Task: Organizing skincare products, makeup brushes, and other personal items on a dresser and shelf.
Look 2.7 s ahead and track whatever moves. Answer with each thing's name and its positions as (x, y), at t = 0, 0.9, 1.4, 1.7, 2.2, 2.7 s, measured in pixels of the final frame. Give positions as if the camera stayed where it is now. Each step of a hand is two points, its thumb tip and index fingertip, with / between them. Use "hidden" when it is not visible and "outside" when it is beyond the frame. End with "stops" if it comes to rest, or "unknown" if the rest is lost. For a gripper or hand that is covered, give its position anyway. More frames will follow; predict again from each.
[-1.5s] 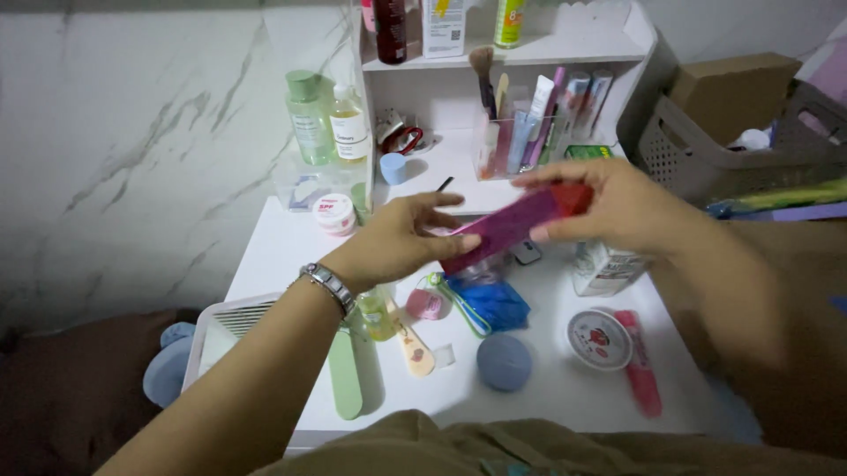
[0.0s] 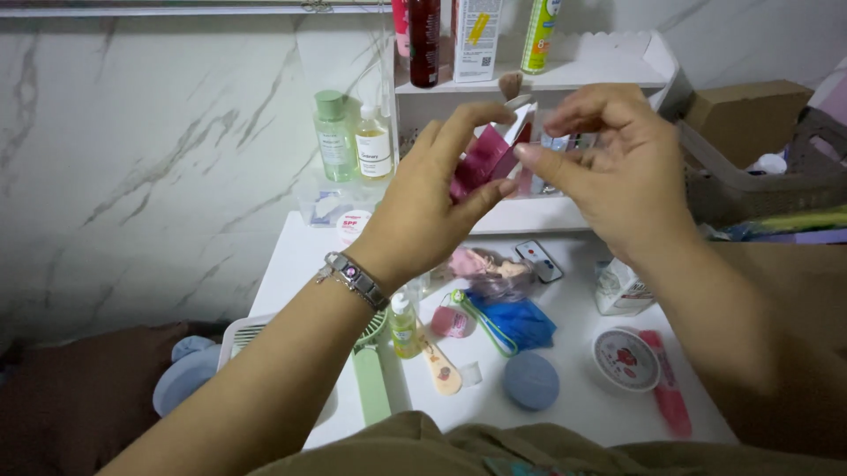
long magenta product box: (490, 159) (490, 183) (496, 164) (477, 167) (476, 169) (489, 168)
left hand: (508, 188)/(501, 114) (507, 184)/(496, 125) (510, 186)/(509, 135) (494, 191)/(475, 128) (487, 191)/(485, 139) (498, 193)/(500, 134)
right hand: (531, 159)/(555, 121) (526, 143)/(527, 109) (532, 125)/(522, 118) (518, 142)/(511, 124) (518, 152)/(507, 138) (538, 139)/(515, 129)

